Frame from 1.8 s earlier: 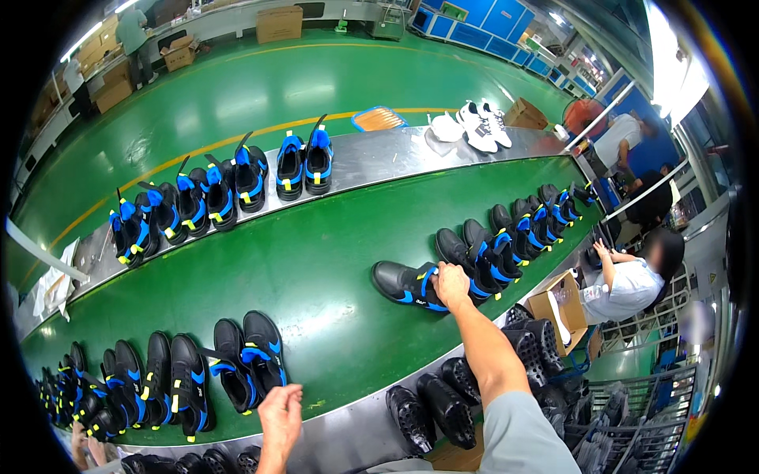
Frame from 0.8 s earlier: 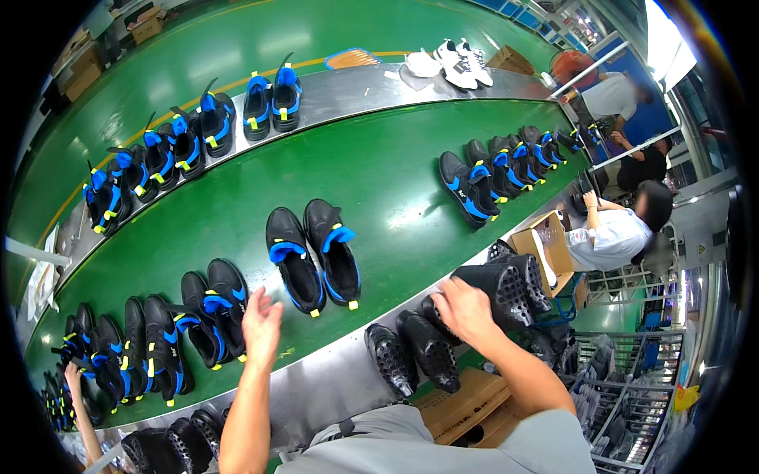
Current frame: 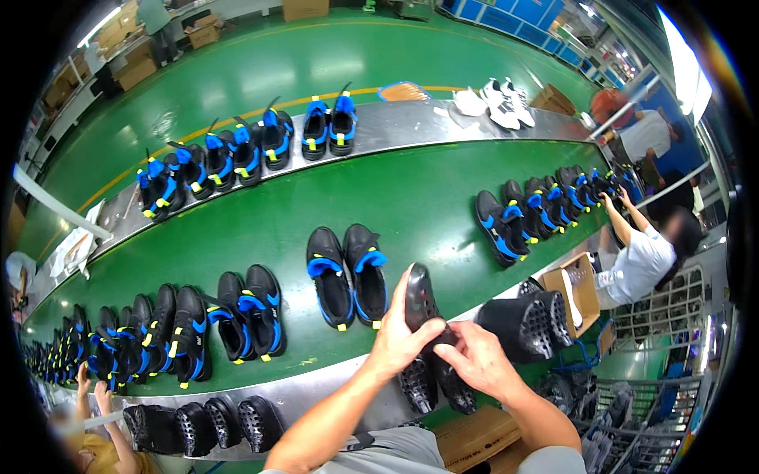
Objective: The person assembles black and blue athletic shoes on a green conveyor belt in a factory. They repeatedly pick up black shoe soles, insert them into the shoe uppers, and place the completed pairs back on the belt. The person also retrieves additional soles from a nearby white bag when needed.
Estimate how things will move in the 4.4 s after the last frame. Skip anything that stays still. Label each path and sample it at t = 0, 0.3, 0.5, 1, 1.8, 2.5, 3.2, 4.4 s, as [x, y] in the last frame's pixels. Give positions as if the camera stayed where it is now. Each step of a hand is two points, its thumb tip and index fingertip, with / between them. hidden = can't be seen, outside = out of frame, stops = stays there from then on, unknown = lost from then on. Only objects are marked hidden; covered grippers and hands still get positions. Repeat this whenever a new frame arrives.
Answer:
black and blue athletic shoe: [330, 276] [330, 276] [330, 276] [330, 276] [330, 276] [330, 276] [330, 276] [310, 306]
black and blue athletic shoe: [366, 274] [366, 274] [355, 269] [357, 259] [355, 280] [328, 284] stops
black perforated shoe insert: [421, 305] [390, 307] [378, 308] [375, 286] hidden hidden hidden hidden
black perforated shoe insert: [135, 427] [135, 427] [135, 427] [135, 427] [135, 427] [136, 434] [273, 369] [334, 318]
left hand: [437, 321]/[404, 270] [379, 272]/[356, 254] [352, 269]/[351, 251] [367, 266]/[368, 256] [331, 353]/[325, 343] [152, 453]/[139, 453] [250, 357]/[249, 324] [311, 291]/[308, 289]
right hand: [439, 350]/[451, 329] [399, 317]/[419, 327] [388, 311]/[415, 328] [376, 286]/[381, 282] [378, 320]/[383, 298] [284, 369]/[282, 351] [279, 366]/[280, 373] [359, 334]/[373, 328]

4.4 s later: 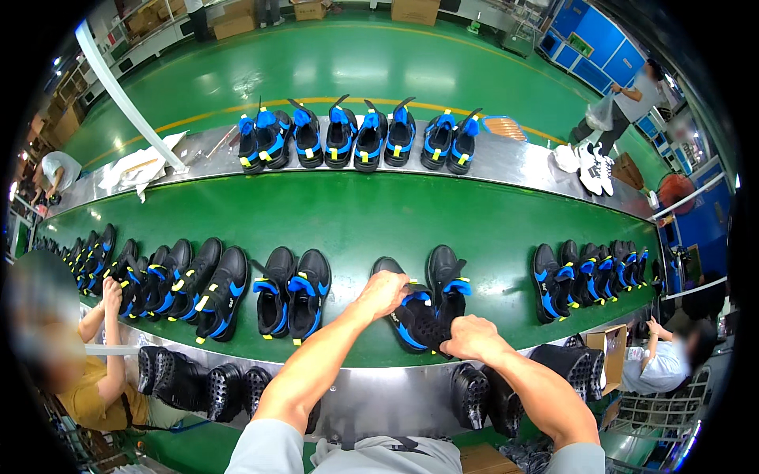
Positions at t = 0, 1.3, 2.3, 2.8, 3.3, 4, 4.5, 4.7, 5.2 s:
black and blue athletic shoe: [401, 306] [401, 292] [395, 298] [381, 306] [388, 344] [363, 371] [343, 354] [359, 322] [365, 293]
black and blue athletic shoe: [447, 288] [447, 288] [447, 288] [447, 288] [447, 288] [447, 288] [447, 288] [416, 298] [421, 299]
left hand: [407, 292]/[403, 289] [379, 311]/[376, 296] [391, 329]/[395, 321] [366, 335]/[363, 322] [367, 349]/[380, 323] [346, 359]/[369, 332] [328, 377]/[328, 344] [348, 348]/[340, 331] [399, 317]/[391, 311]
right hand: [447, 344]/[457, 341] [402, 313]/[397, 312] [417, 276]/[416, 284] [392, 286]/[393, 296] [404, 324]/[405, 323] [376, 355]/[382, 354] [416, 312]/[428, 302] [439, 303]/[446, 278] [438, 310]/[427, 304]

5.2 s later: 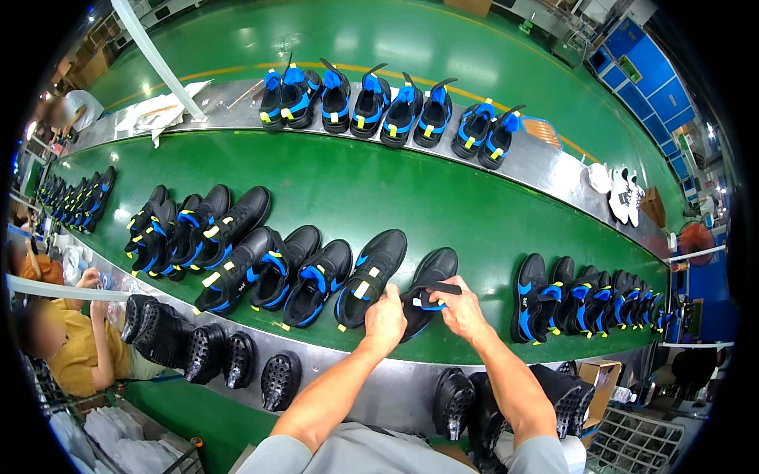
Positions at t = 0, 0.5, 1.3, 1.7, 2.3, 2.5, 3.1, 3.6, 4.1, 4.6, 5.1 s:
black and blue athletic shoe: [427, 292] [421, 287] [412, 277] [402, 289] [395, 290] [395, 292] [382, 295] [372, 286] [350, 280] stops
black and blue athletic shoe: [529, 297] [529, 297] [529, 297] [529, 297] [529, 297] [529, 297] [529, 297] [523, 295] [500, 291] stops
black and blue athletic shoe: [557, 295] [557, 295] [557, 295] [557, 295] [557, 295] [557, 295] [557, 295] [559, 290] [524, 294] [528, 303] [528, 303]
black perforated shoe insert: hidden hidden [508, 392] [508, 392] [508, 392] [508, 392] [508, 392] [508, 392] [507, 393] [506, 393] [508, 342]
left hand: [401, 305]/[393, 297] [403, 323]/[406, 307] [409, 312]/[424, 293] [394, 323]/[394, 318] [394, 339]/[391, 329] [390, 333]/[384, 333] [375, 329]/[368, 327] [376, 329]/[368, 328] [455, 326]/[440, 287] [415, 341]/[415, 334] [517, 353]/[510, 309]
right hand: [442, 306]/[433, 297] [424, 308]/[418, 296] [407, 308]/[426, 303] [401, 323]/[405, 327] [452, 291]/[450, 303] [425, 290]/[426, 305] [387, 319]/[388, 325] [521, 313]/[546, 303] [470, 324]/[487, 308] [496, 418]/[510, 419] [500, 386]/[508, 372]

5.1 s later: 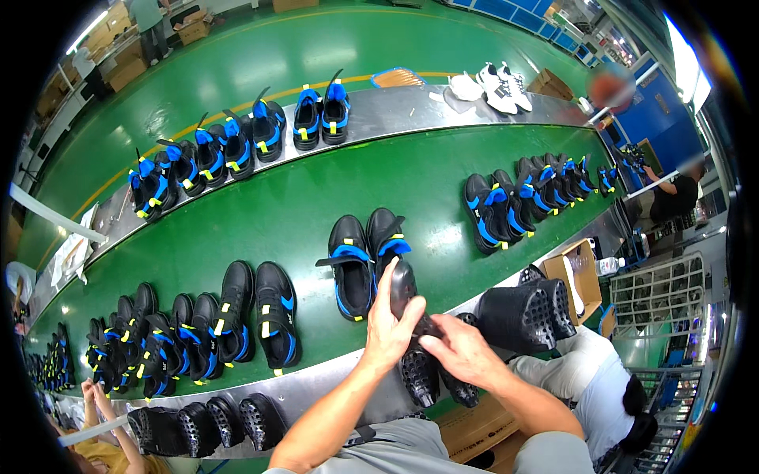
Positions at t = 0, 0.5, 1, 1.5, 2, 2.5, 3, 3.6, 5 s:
black and blue athletic shoe: [351, 267] [351, 267] [351, 267] [327, 266] [313, 282] [313, 282] [313, 282] [313, 272] [306, 282]
black and blue athletic shoe: [387, 246] [383, 257] [374, 247] [360, 259] [341, 270] [341, 270] [341, 270] [341, 270] [376, 247]
black perforated shoe insert: [406, 296] [401, 286] [384, 269] hidden hidden hidden hidden hidden hidden
black perforated shoe insert: [139, 429] [139, 429] [139, 429] [139, 429] [139, 429] [134, 439] [259, 385] [337, 320] hidden
left hand: [420, 303]/[392, 264] [373, 246]/[374, 240] [378, 247]/[379, 238] [371, 317]/[359, 304] [147, 457]/[143, 456] [148, 459]/[137, 460] [242, 394]/[226, 369] [320, 289]/[300, 279] [296, 300]/[299, 280]
right hand: [427, 341]/[435, 322] [411, 285]/[429, 296] [384, 269]/[387, 263] [388, 290]/[388, 283] [329, 329]/[330, 324] [286, 354]/[289, 348] [258, 387]/[268, 396] [348, 342]/[381, 342] [391, 292]/[387, 278]

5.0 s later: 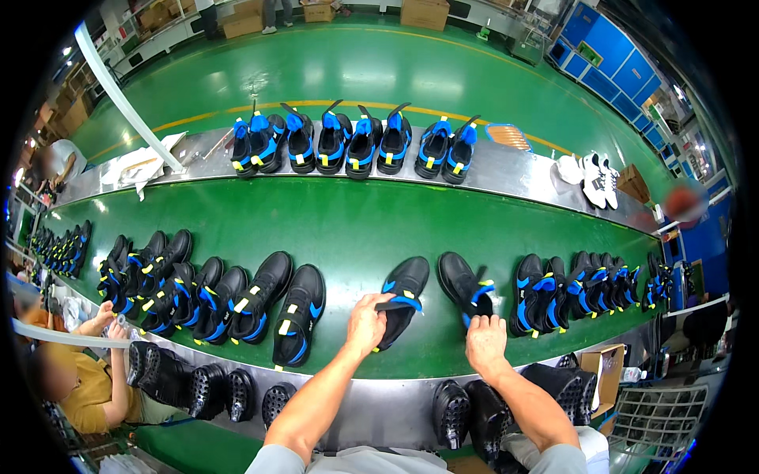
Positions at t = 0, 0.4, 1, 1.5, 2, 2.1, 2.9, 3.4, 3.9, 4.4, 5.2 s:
black and blue athletic shoe: [400, 300] [402, 300] [396, 304] [388, 305] [386, 313] [389, 321] [368, 366] [365, 374] [348, 329] [332, 311] [332, 311]
black and blue athletic shoe: [466, 292] [462, 297] [462, 297] [462, 297] [462, 297] [462, 297] [462, 297] [462, 297] [445, 295] [428, 308] [422, 320]
left hand: [380, 312]/[392, 295] [379, 315]/[374, 306] [382, 323]/[387, 310] [387, 335]/[388, 326] [370, 342]/[362, 322] [363, 343]/[364, 319] [349, 357]/[366, 340] [339, 357]/[360, 345] [322, 345]/[325, 312] [417, 328]/[401, 305] [400, 356]/[401, 346]
right hand: [466, 335]/[467, 321] [400, 321]/[392, 312] [429, 309]/[423, 308] [422, 306]/[416, 309] [397, 311]/[396, 303] [400, 319]/[399, 310] [385, 360]/[386, 357] [362, 353]/[369, 353] [458, 306]/[470, 292] [438, 318]/[428, 296] [420, 347]/[426, 314]

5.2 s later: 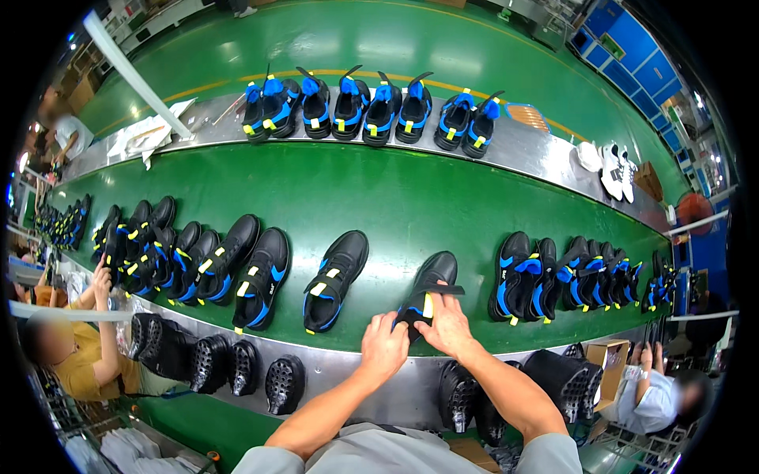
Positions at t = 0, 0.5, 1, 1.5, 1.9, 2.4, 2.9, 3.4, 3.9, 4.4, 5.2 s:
black and blue athletic shoe: [428, 296] [388, 281] [381, 282] [376, 280] [369, 284] [364, 290] [351, 282] [339, 283] stops
black and blue athletic shoe: [510, 276] [510, 276] [510, 276] [510, 276] [510, 276] [510, 276] [498, 271] [447, 261] [429, 258] stops
black and blue athletic shoe: [543, 278] [543, 278] [543, 278] [543, 278] [543, 278] [543, 278] [538, 265] [499, 269] [485, 275] [485, 275] [470, 264]
black perforated shoe insert: hidden hidden hidden hidden hidden hidden [514, 379] [511, 380] [507, 382] [502, 321] [469, 291]
left hand: [403, 333]/[404, 322] [395, 311]/[397, 299] [392, 319]/[394, 305] [391, 341]/[394, 323] [379, 328]/[371, 330] [362, 329]/[356, 324] [378, 335]/[377, 326] [441, 302]/[422, 269] [414, 321]/[415, 314] [515, 339]/[498, 293] [472, 267]/[471, 259]
right hand: [425, 324]/[433, 289] [403, 306]/[413, 306] [400, 316]/[405, 309] [392, 314]/[393, 310] [381, 268]/[391, 283] [370, 308]/[375, 320] [513, 287]/[522, 287] [474, 300]/[476, 287] [503, 407]/[516, 409] [509, 367]/[515, 356] [468, 302]/[478, 293]

